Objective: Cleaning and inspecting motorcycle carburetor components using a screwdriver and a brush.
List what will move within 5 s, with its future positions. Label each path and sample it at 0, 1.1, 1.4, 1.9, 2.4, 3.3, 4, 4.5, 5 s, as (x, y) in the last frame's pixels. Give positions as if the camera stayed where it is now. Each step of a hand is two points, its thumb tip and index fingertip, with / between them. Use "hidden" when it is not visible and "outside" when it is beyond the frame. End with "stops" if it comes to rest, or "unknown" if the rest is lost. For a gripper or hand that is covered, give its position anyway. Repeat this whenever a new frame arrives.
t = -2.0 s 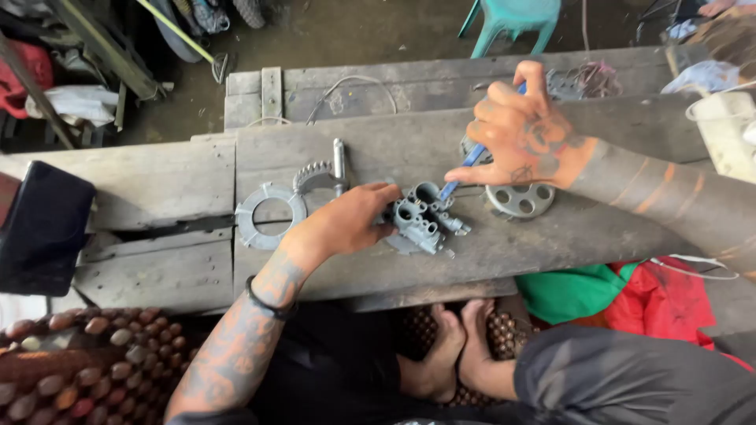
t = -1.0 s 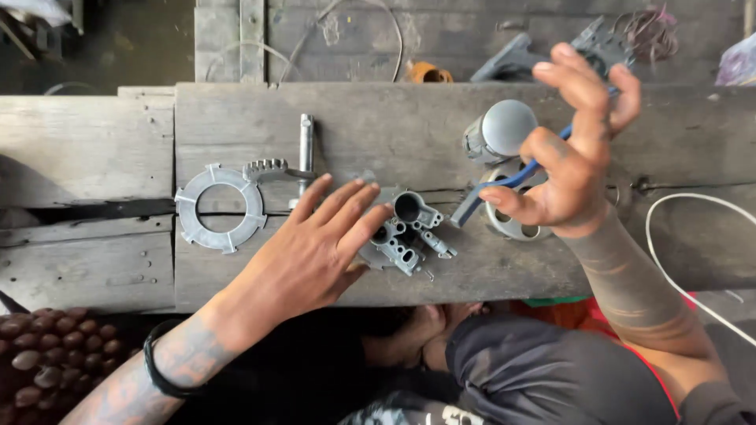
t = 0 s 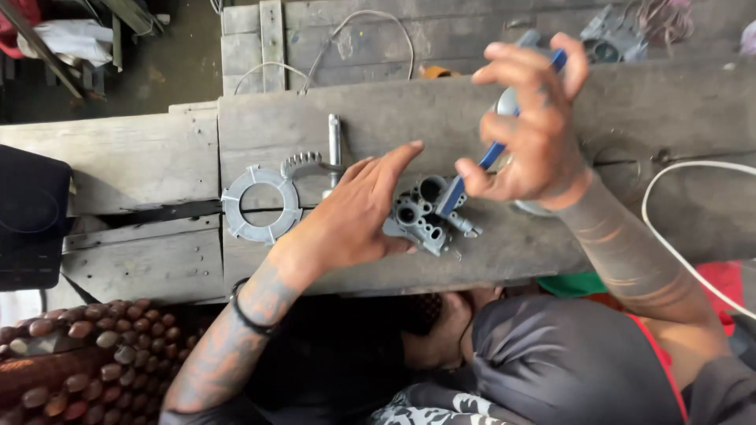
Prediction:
blue-handled brush: (499, 144) (510, 149) (500, 160) (481, 176) (495, 164) (485, 183) (497, 169) (488, 164) (494, 164)
left hand: (410, 256)/(416, 147) (440, 276)/(427, 200) (436, 277)/(427, 200) (427, 272)/(428, 199) (429, 277)/(428, 205) (434, 280)/(439, 207) (428, 277)/(442, 201) (432, 277)/(443, 197) (409, 261)/(448, 195)
right hand: (460, 165)/(497, 143) (477, 157)/(516, 145) (466, 175)/(505, 157) (444, 196)/(491, 175) (454, 180)/(503, 162) (457, 204)/(486, 179) (463, 186)/(502, 166) (450, 184)/(489, 159) (459, 185)/(496, 160)

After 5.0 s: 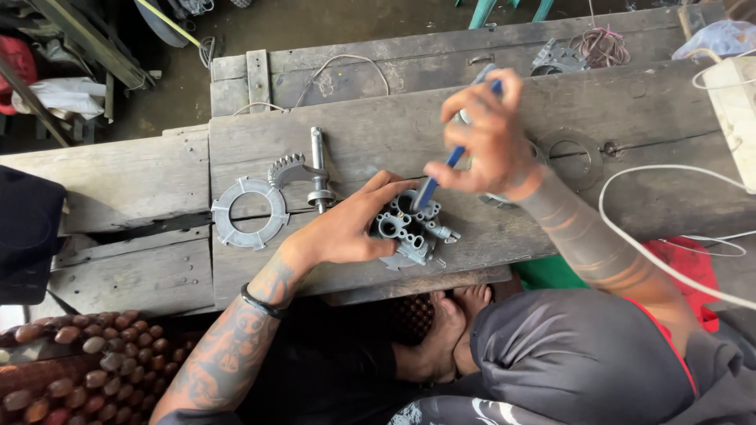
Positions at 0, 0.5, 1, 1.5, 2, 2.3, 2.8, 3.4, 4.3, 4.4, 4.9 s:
blue-handled brush: (458, 150) (455, 142) (452, 158) (462, 135) (442, 172) (448, 164) (444, 154) (436, 182) (435, 187) (436, 173) (456, 164)
right hand: (429, 169)/(461, 149) (423, 159)/(457, 137) (427, 176)/(454, 155) (431, 146)/(469, 129) (419, 190)/(442, 170) (424, 180)/(447, 161) (420, 165)/(444, 150) (412, 199)/(434, 179) (411, 215)/(428, 187) (409, 192)/(437, 171) (426, 182)/(456, 161)

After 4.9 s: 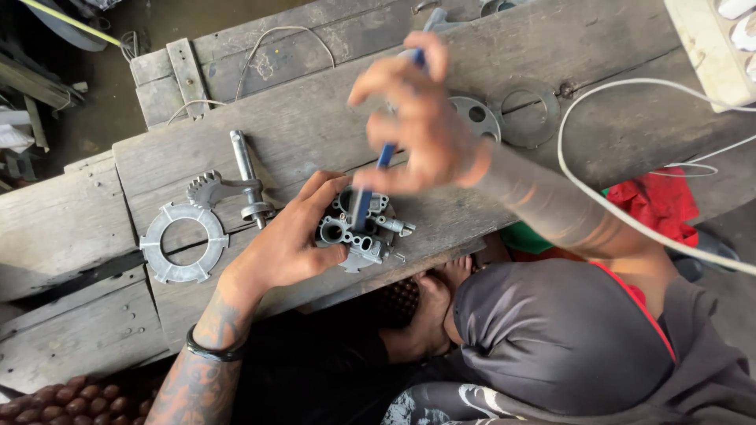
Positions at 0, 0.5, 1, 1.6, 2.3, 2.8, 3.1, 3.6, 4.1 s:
blue-handled brush: (387, 151) (374, 156) (384, 162) (397, 126) (396, 135) (385, 159) (399, 158) (456, 30) (433, 40)
right hand: (354, 182)/(389, 147) (343, 184)/(379, 152) (358, 190)/(392, 158) (365, 151)/(406, 128) (364, 162)/(403, 135) (355, 184)/(388, 157) (376, 181)/(405, 157) (420, 93)/(458, 28) (417, 92)/(441, 35)

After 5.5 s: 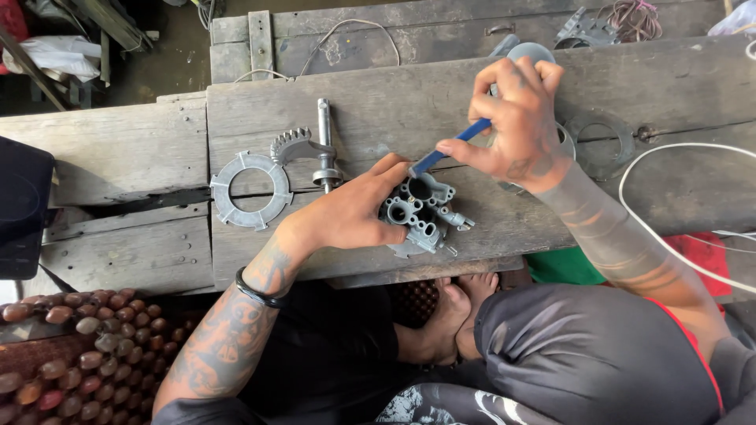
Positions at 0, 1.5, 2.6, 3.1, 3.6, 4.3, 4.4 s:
blue-handled brush: (475, 129) (467, 146) (460, 152) (483, 131) (458, 158) (479, 132) (470, 163)
left hand: (401, 235)/(422, 183) (312, 178)/(269, 33) (86, 233)/(49, 128) (416, 243)/(416, 133) (418, 246)/(426, 163) stops
right hand: (439, 150)/(486, 127) (441, 168)/(478, 144) (431, 171)/(471, 142) (445, 160)/(483, 133) (427, 187)/(469, 153) (442, 169)/(476, 140) (442, 188)/(474, 156)

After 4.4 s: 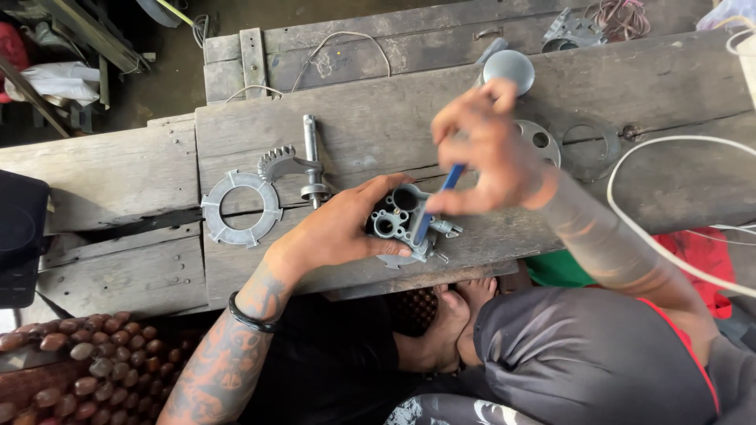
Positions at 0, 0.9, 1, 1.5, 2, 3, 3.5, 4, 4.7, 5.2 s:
blue-handled brush: (455, 174) (463, 160) (443, 190) (462, 160) (457, 148) (460, 158) (456, 152) (443, 190) (461, 150) (444, 184)
right hand: (428, 200)/(459, 166) (431, 195)/(466, 161) (423, 218)/(452, 180) (430, 194)/(467, 160) (420, 181)/(465, 150) (423, 190)/(463, 158) (426, 191)/(457, 159) (423, 215)/(450, 179) (429, 189)/(458, 159) (419, 212)/(453, 179)

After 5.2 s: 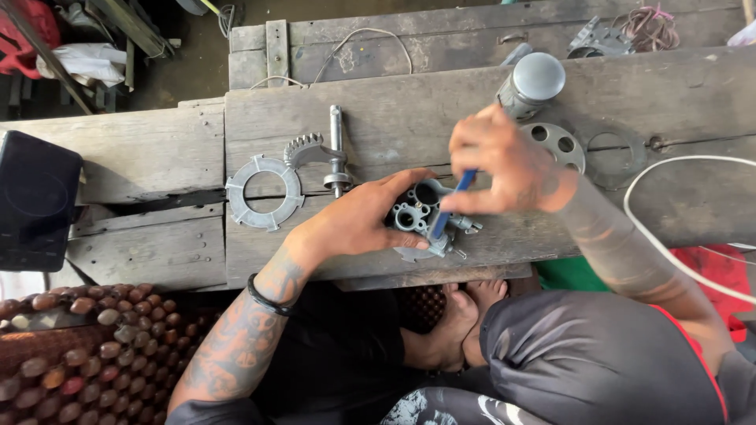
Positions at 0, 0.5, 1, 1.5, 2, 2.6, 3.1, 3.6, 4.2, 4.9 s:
blue-handled brush: (467, 179) (475, 182) (490, 154) (486, 159) (468, 176) (477, 162) (473, 179) (472, 185) (483, 166) (480, 178)
right hand: (440, 206)/(475, 175) (445, 202)/(480, 174) (451, 186)/(485, 162) (448, 187)/(483, 166) (438, 201)/(472, 179) (443, 193)/(477, 171) (444, 204)/(477, 182) (442, 209)/(474, 185) (445, 191)/(480, 179) (443, 197)/(481, 184)

